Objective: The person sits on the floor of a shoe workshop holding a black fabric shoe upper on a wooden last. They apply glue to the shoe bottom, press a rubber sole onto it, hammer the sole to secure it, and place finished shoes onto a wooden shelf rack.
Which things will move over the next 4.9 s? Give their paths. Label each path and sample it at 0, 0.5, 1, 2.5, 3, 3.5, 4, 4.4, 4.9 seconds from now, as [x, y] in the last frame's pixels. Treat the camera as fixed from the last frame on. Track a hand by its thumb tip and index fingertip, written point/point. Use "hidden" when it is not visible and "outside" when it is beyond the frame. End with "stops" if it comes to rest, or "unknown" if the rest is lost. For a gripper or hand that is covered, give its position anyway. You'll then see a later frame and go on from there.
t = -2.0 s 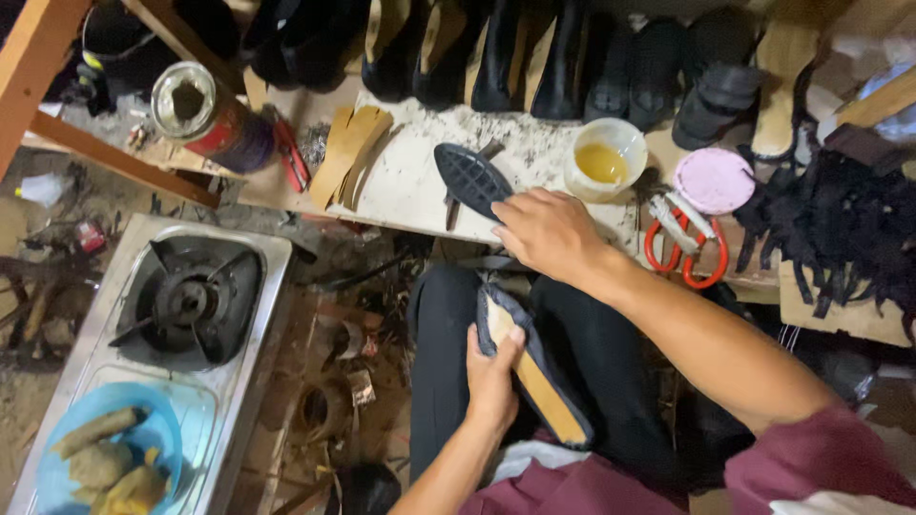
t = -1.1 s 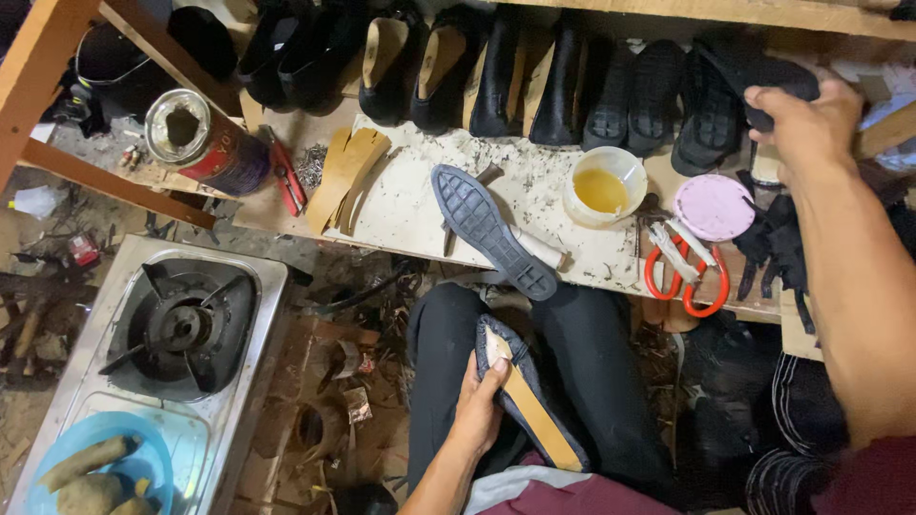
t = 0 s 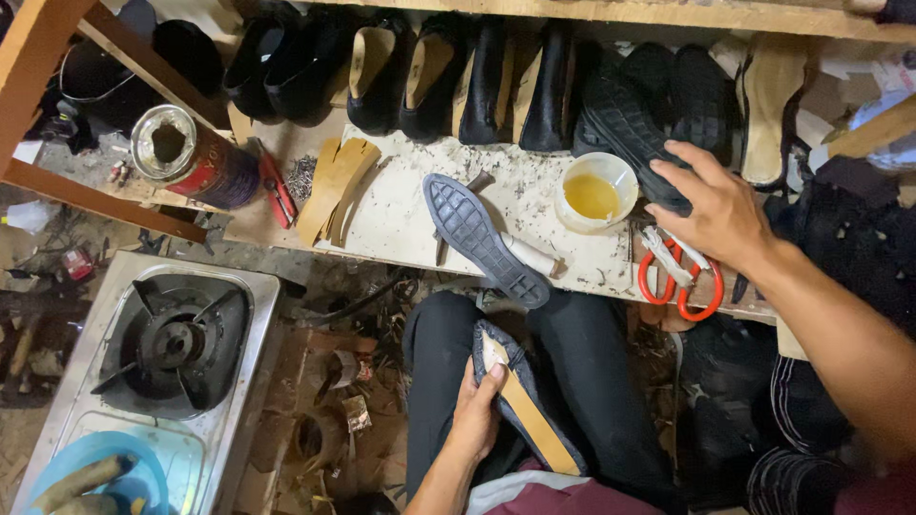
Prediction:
black shoe upper on wooden last: [525, 398] [528, 397] [526, 408] [542, 449] [543, 456] [552, 464] [535, 476] [532, 468] [523, 472]
black rubber sole with grid pattern: [634, 136] [672, 180] stops
black rubber sole with ribbed tread: [701, 97] [704, 99] [756, 137] [564, 457] [553, 469] [553, 482] [531, 499] [520, 497] [510, 510]
left hand: [498, 367]/[499, 343] [500, 367]/[501, 343] [492, 370]/[492, 355] [467, 409]/[516, 359] [492, 428]/[522, 371] [506, 434]/[516, 399] [487, 463]/[487, 432] [475, 460]/[479, 442] [475, 481]/[472, 462]
right hand: [652, 212]/[658, 162] [675, 135]/[699, 103] [807, 216]/[808, 191] [582, 451]/[572, 444] [581, 453]/[569, 444] [572, 472]/[562, 465] [542, 494]/[542, 488] [530, 489]/[536, 496] [516, 501]/[529, 504]

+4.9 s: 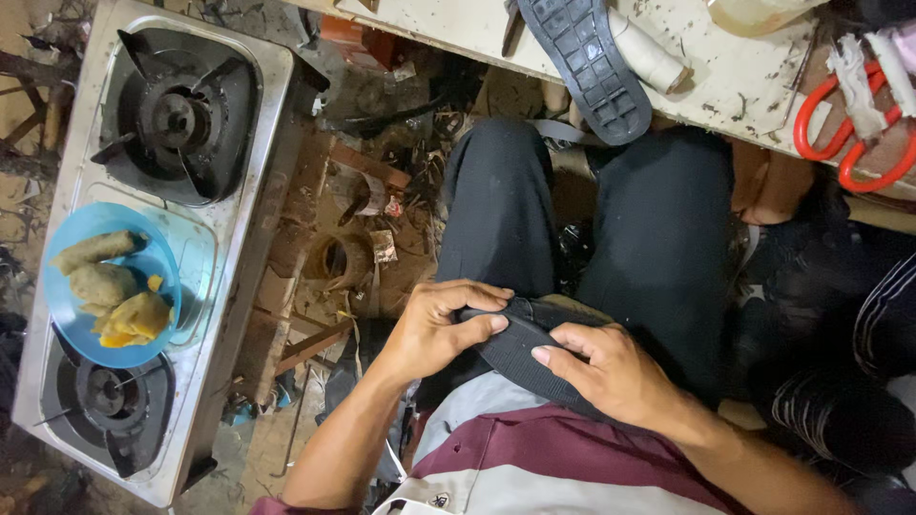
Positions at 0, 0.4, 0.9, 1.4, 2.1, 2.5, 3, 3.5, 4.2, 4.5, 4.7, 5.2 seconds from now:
black shoe upper on wooden last: [555, 329] [556, 330] [568, 329] [601, 235] [604, 243] [601, 225] [598, 253] [592, 298] [571, 329] [533, 320] [512, 328] [504, 334]
black rubber sole with ribbed tread: [537, 362] [547, 369] [557, 367] [614, 280] [596, 274] [595, 257] [593, 277] [588, 313] [567, 339] [534, 348] [511, 359] [507, 365]
left hand: [500, 327]/[500, 307] [491, 332]/[495, 308] [521, 336]/[520, 313] [550, 312]/[543, 272] [589, 233]/[577, 220] [593, 213]/[578, 195] [596, 244]/[608, 184] [608, 273]/[596, 239] [572, 321]/[573, 288] [506, 353]/[505, 310] [490, 369]/[479, 324] [490, 369]/[477, 336]
right hand: [540, 355]/[553, 360] [582, 377]/[586, 369] [582, 367]/[593, 362] [661, 279]/[684, 226] [626, 247]/[641, 219] [626, 232]/[639, 208] [627, 255]/[638, 230] [616, 295]/[637, 270] [580, 327]/[586, 308] [559, 357]/[564, 338] [540, 370]/[537, 354] [528, 368]/[527, 357]

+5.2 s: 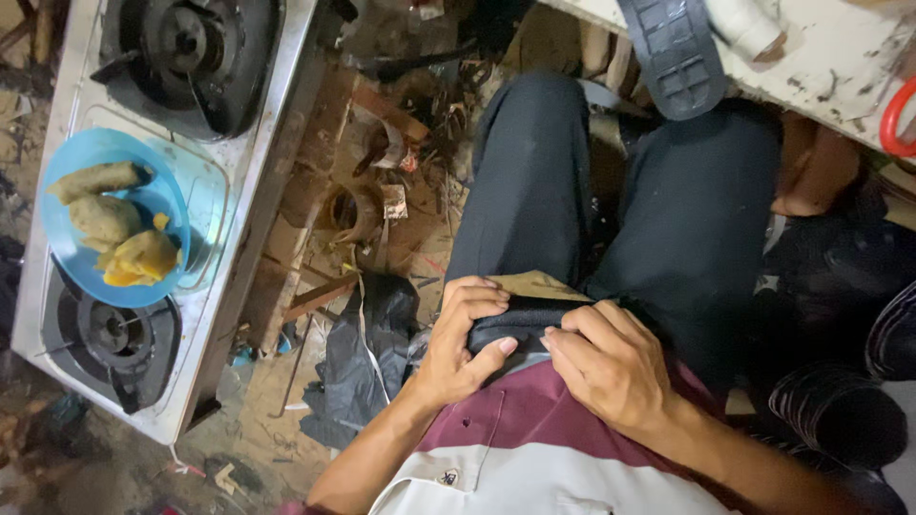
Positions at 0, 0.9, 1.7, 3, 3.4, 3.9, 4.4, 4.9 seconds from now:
black shoe upper on wooden last: [530, 309] [569, 312] [591, 316] [590, 324] [590, 328] [588, 335] [587, 329] [652, 279]
black rubber sole with ribbed tread: [530, 340] [570, 338] [602, 338] [596, 348] [594, 352] [596, 362] [590, 349] [613, 271]
left hand: [510, 343]/[501, 309] [549, 343]/[553, 301] [594, 347]/[609, 282] [580, 356]/[596, 304] [571, 360]/[593, 314] [565, 366]/[590, 322] [575, 358]/[598, 312] [610, 254]/[627, 159]
right hand: [551, 346]/[552, 335] [580, 340]/[602, 336] [611, 351]/[630, 312] [614, 359]/[630, 347] [609, 361]/[632, 344] [620, 373]/[631, 349] [603, 354]/[617, 330] [644, 354]/[631, 266]

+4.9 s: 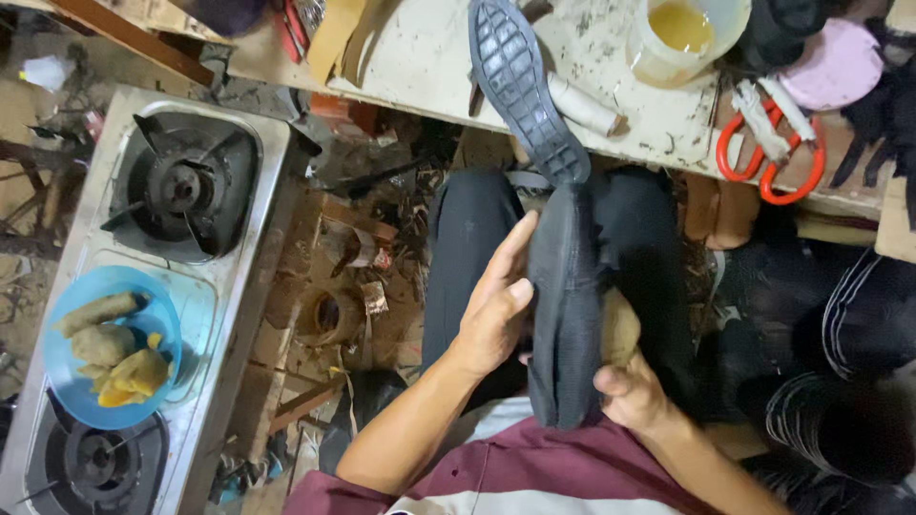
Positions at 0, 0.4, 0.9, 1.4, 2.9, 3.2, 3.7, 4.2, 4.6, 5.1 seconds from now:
black shoe upper on wooden last: [584, 308] [580, 333] [545, 349] [506, 341] [561, 334] [551, 325] [545, 320] [547, 316] [564, 302] [601, 387]
gray-black rubber sole with grid pattern: [524, 89] [524, 89] [524, 89] [510, 70] [537, 50] stops
black rubber sole with ribbed tread: [551, 308] [541, 329] [514, 345] [509, 348] [588, 326] [582, 317] [576, 306] [576, 304] [583, 296] [626, 388]
hammer with white wrapped handle: [561, 97] [561, 97] [561, 97] [561, 97] [658, 304] [654, 288] [657, 269] [639, 227] [676, 287] [774, 384]
left hand: [531, 287]/[537, 217] [564, 289]/[532, 200] [503, 258]/[521, 221] [459, 257]/[482, 244] [551, 234]/[558, 221] [558, 240]/[556, 227] [573, 257]/[550, 229] [588, 279]/[551, 227] [597, 334]/[584, 252] [632, 433]/[643, 326]
right hand: [599, 379]/[574, 305] [580, 390]/[587, 350] [576, 361]/[551, 325] [515, 152]/[516, 89] [626, 314]/[620, 292] [624, 302]/[612, 289] [624, 297]/[619, 302] [602, 257]/[602, 263] [641, 312]/[637, 275] [698, 393]/[686, 348]

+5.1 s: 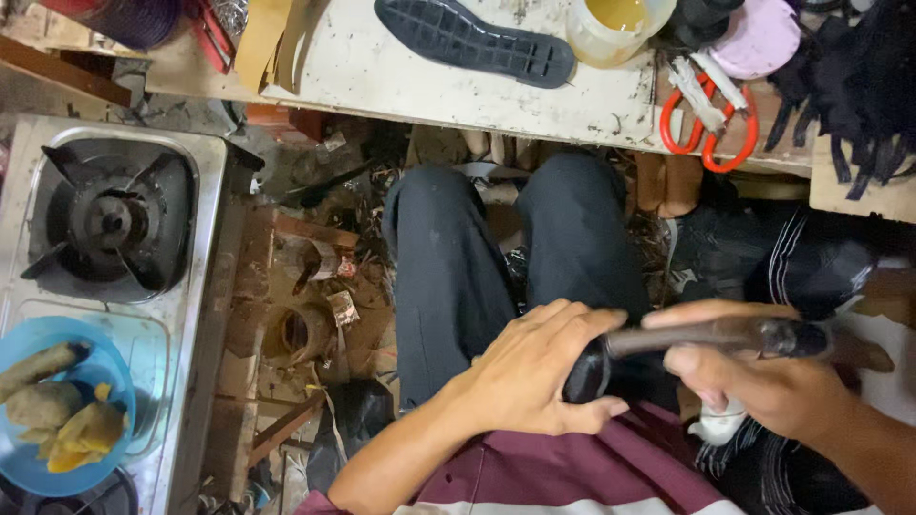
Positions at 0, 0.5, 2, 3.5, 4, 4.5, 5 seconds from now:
black shoe upper on wooden last: [580, 372] [593, 376] [520, 260] [529, 276] [555, 278] [532, 296] [531, 286]
black rubber sole with ribbed tread: [603, 369] [643, 387] [558, 259] [560, 272] [583, 261] [564, 292] [563, 281]
hammer with white wrapped handle: [737, 346] [713, 379] [640, 426] [629, 269] [678, 288] [655, 275] [653, 258]
left hand: [614, 412]/[612, 307] [655, 407]/[651, 283] [513, 286]/[543, 285] [513, 314]/[538, 295] [524, 273]/[504, 227] [530, 232]/[525, 219] [538, 228]/[533, 216]
right hand: [669, 362]/[654, 320] [638, 353]/[632, 325] [578, 396]/[582, 366] [583, 257]/[581, 254] [635, 283]/[626, 273] [608, 271]/[600, 259] [611, 257]/[597, 249]

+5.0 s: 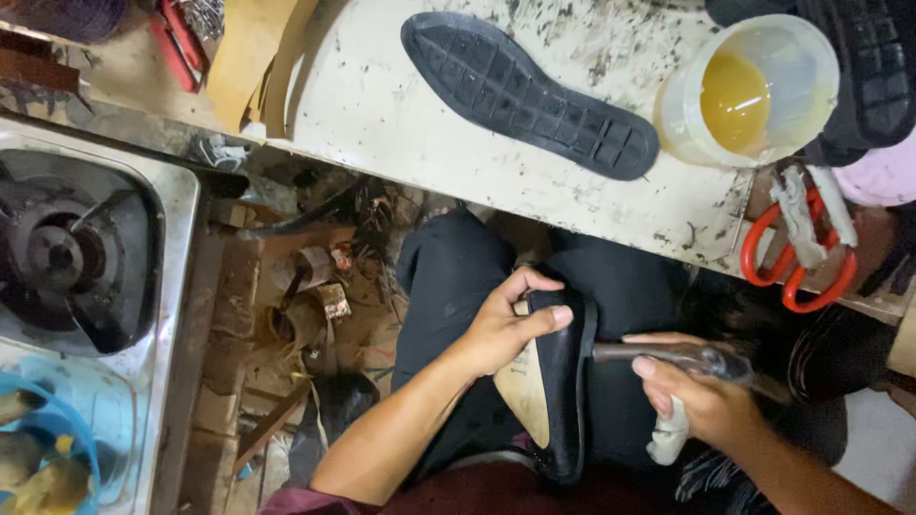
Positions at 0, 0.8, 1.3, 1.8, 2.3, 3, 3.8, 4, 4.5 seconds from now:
black shoe upper on wooden last: [547, 379] [557, 377] [526, 403] [546, 505] [573, 498] [529, 397] [533, 369] stops
black rubber sole with ribbed tread: [584, 383] [593, 377] [570, 408] [587, 514] outside [572, 394] [567, 367] stops
hammer with white wrapped handle: [687, 366] [704, 337] [774, 419] [710, 489] outside outside [658, 418] [658, 415] [661, 474]
left hand: [565, 313]/[560, 292] [581, 332]/[572, 303] [548, 445]/[539, 366] outside/[559, 489] [498, 453]/[496, 425] [510, 419]/[561, 409] [530, 388]/[547, 371] [526, 384]/[545, 371] [524, 376]/[551, 370]
right hand: [641, 359]/[625, 338] [645, 333]/[631, 324] [724, 421]/[685, 364] [641, 495]/[626, 455] outside/[632, 482] outside [609, 414]/[595, 401] [610, 420]/[597, 403] [603, 463]/[598, 433]

